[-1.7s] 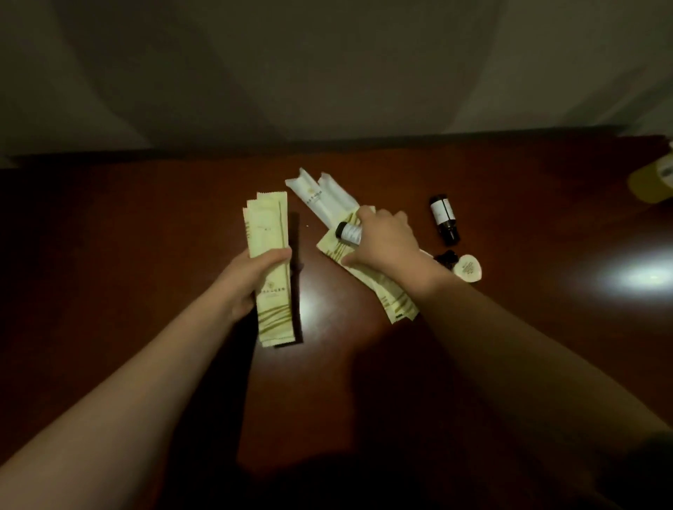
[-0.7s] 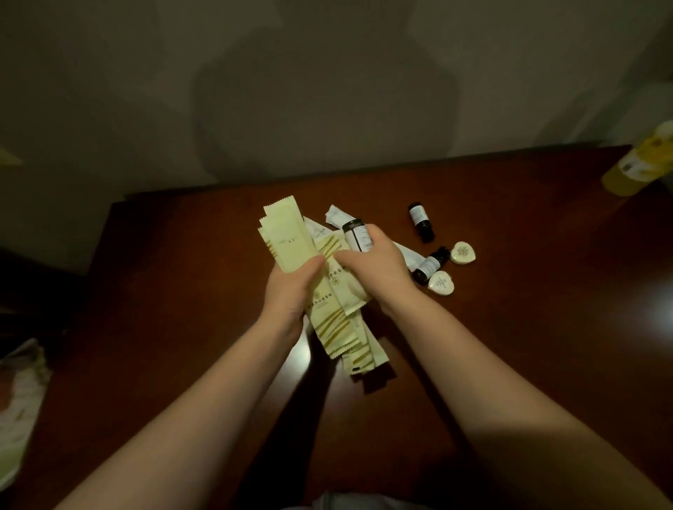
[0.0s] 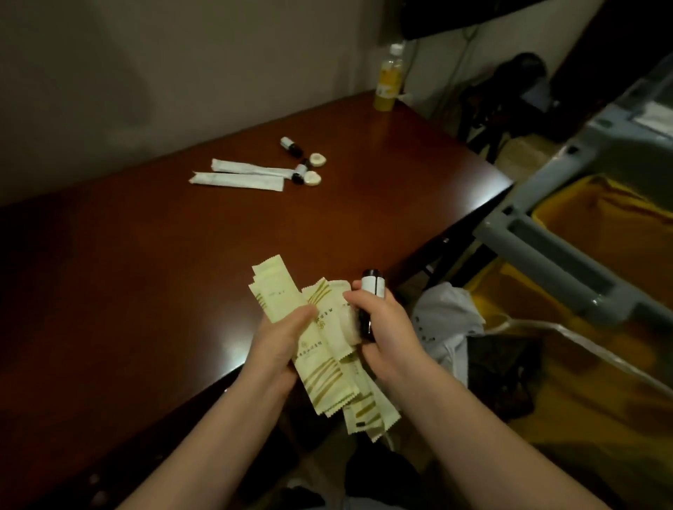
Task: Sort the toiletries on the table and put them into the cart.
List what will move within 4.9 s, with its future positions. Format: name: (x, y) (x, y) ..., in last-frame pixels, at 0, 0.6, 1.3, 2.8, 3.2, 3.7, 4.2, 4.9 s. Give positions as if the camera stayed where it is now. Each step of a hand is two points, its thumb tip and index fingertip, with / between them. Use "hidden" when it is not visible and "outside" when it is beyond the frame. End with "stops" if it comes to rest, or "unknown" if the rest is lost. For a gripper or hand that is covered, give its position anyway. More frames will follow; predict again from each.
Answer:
stack of long yellow packets: (303, 336) outside outside outside outside outside outside outside
loose bunch of long yellow packets: (363, 394) outside outside outside outside outside outside outside
short yellow sachets: (334, 313) outside outside outside outside outside outside outside
small dark bottle with white label: (371, 300) outside outside outside outside outside outside hidden
left hand: (317, 307)/(310, 296) outside outside outside outside outside outside outside
right hand: (337, 295)/(344, 282) outside outside outside outside outside outside outside

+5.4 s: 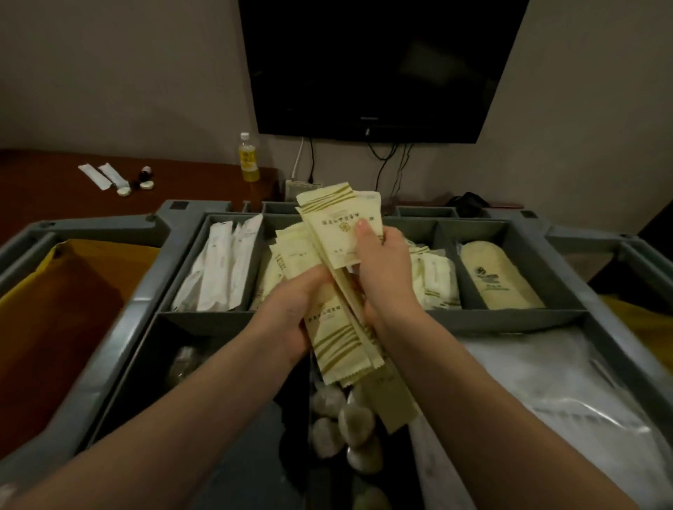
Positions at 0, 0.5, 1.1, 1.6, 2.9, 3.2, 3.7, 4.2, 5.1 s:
stack of long yellow packets: (323, 307) (379, 301) (380, 307) (355, 298) (173, 275) (154, 272) (147, 265) (151, 264) (269, 253)
loose bunch of long yellow packets: (375, 363) (421, 355) (418, 355) (393, 309) (222, 318) (209, 316) (198, 299) (277, 252) (281, 271)
short yellow sachets: (341, 224) (379, 228) (373, 233) (420, 229) (404, 262) stops
small wrapped white soap: hidden hidden hidden hidden hidden hidden hidden (184, 247) (190, 269)
left hand: (346, 268)/(349, 267) (396, 266)/(388, 256) (394, 276)/(385, 258) (363, 267)/(360, 267) (206, 257)/(210, 244) (188, 256)/(182, 251) (184, 244)/(176, 237) (170, 244)/(176, 244) (180, 255)/(189, 249)
right hand: (358, 216)/(355, 226) (392, 231)/(390, 234) (385, 242)/(389, 218) (431, 228)/(448, 213) (205, 265)/(225, 224) (262, 251)/(292, 226) (157, 293)/(178, 285) (263, 242)/(262, 246) (250, 251)/(289, 221)

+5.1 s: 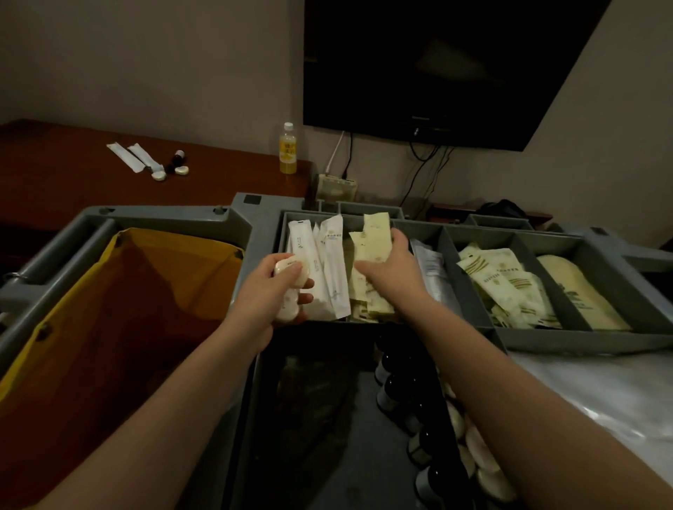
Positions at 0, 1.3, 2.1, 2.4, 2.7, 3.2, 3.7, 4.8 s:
stack of long yellow packets: (376, 261) (381, 276) (381, 276) (381, 276) (381, 276) (381, 276) (381, 276) hidden
small wrapped white soap: (291, 272) (351, 299) (475, 403) (475, 393) (475, 393) (475, 393) (475, 393) hidden
small wrapped white soap: (286, 305) (341, 349) outside outside outside (524, 507) (533, 499) hidden
left hand: (299, 260)/(301, 252) (353, 296)/(366, 288) (453, 498)/(432, 423) outside/(492, 450) (577, 500)/(557, 454) outside (434, 498)/(461, 494) outside
right hand: (356, 257)/(390, 227) (384, 283)/(372, 278) (482, 421)/(467, 408) (515, 491)/(493, 492) (545, 471)/(539, 497) (510, 464)/(500, 454) (538, 452)/(509, 405) outside

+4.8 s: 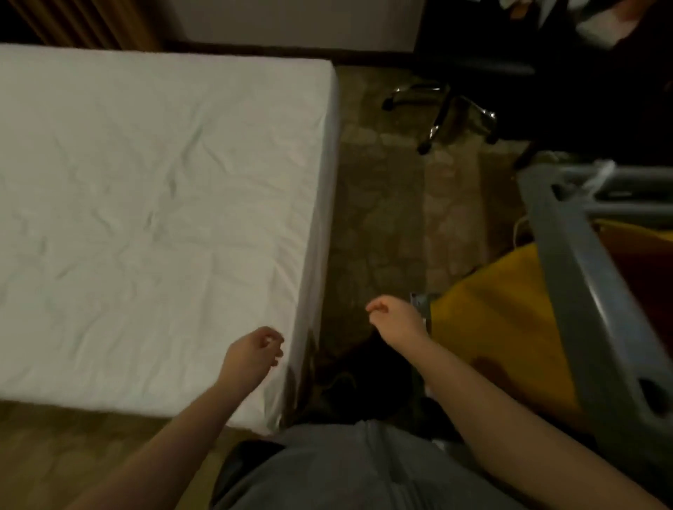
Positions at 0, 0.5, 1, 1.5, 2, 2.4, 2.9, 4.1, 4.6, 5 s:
left hand: (275, 338)/(285, 342) (358, 102)/(366, 101) outside (619, 4)/(619, 8) outside outside outside outside outside outside
right hand: (371, 308)/(363, 306) (405, 106)/(398, 114) outside (621, 87)/(615, 89) outside outside outside outside outside outside

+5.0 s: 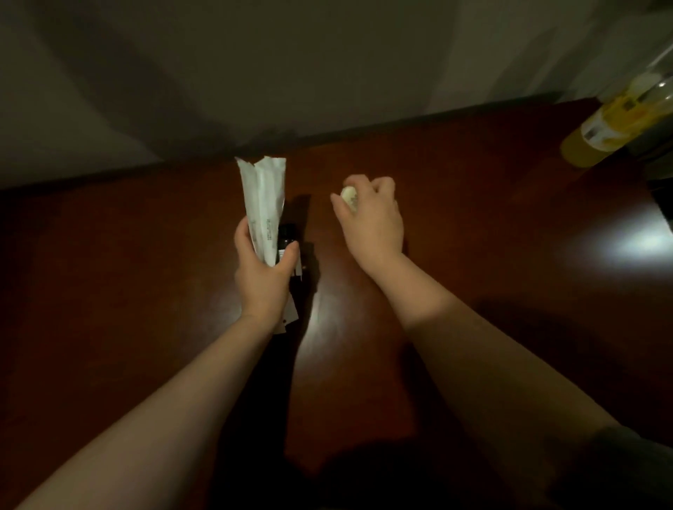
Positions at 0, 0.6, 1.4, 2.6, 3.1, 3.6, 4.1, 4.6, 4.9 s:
small dark bottle with white label: (290, 258) (239, 316) outside hidden hidden hidden hidden hidden hidden
small dark bottle with white label: (361, 221) (369, 224) outside hidden hidden hidden hidden hidden hidden
pair of long white packets: (268, 244) (213, 313) outside hidden hidden hidden hidden hidden hidden
small wrapped white soap: (349, 197) (354, 232) outside hidden hidden hidden hidden outside outside
left hand: (292, 243)/(252, 212) (229, 302)/(193, 279) outside unknown
right hand: (336, 194)/(345, 180) (357, 251)/(355, 222) outside unknown

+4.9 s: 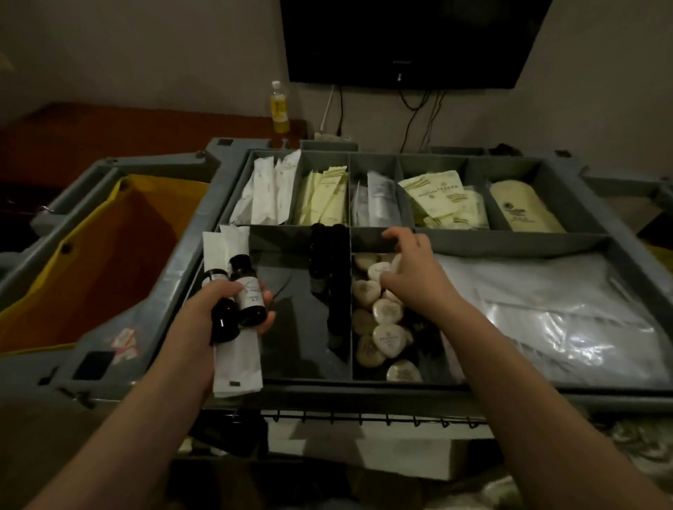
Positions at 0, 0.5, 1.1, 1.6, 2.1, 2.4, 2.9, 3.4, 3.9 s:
small dark bottle with white label: (247, 291) (258, 270) (320, 227) (348, 198) (311, 270) (311, 273) (303, 277) stops
small dark bottle with white label: (220, 305) (234, 280) (301, 243) (247, 239) (246, 233) (253, 234) (283, 254) (287, 257) (295, 264)
pair of long white packets: (233, 310) (244, 285) (311, 245) (249, 241) (248, 235) (255, 235) (279, 240) (285, 242) (287, 242)
small wrapped white soap: hidden (385, 310) (375, 305) (365, 301) hidden hidden hidden hidden hidden
left hand: (247, 283)/(255, 277) (257, 262)/(270, 256) (321, 226)/(341, 228) (261, 222)/(265, 221) (258, 219)/(252, 209) (267, 219)/(261, 211) (294, 244)/(285, 231) (298, 248)/(285, 227) (306, 255)/(283, 231)
right hand: (379, 269)/(380, 228) (365, 319)/(373, 283) (297, 237)/(318, 201) (355, 186)/(362, 170) (298, 277)/(310, 249) (302, 285)/(314, 250) (329, 245)/(324, 239) (347, 242)/(337, 238) (345, 252)/(339, 249)

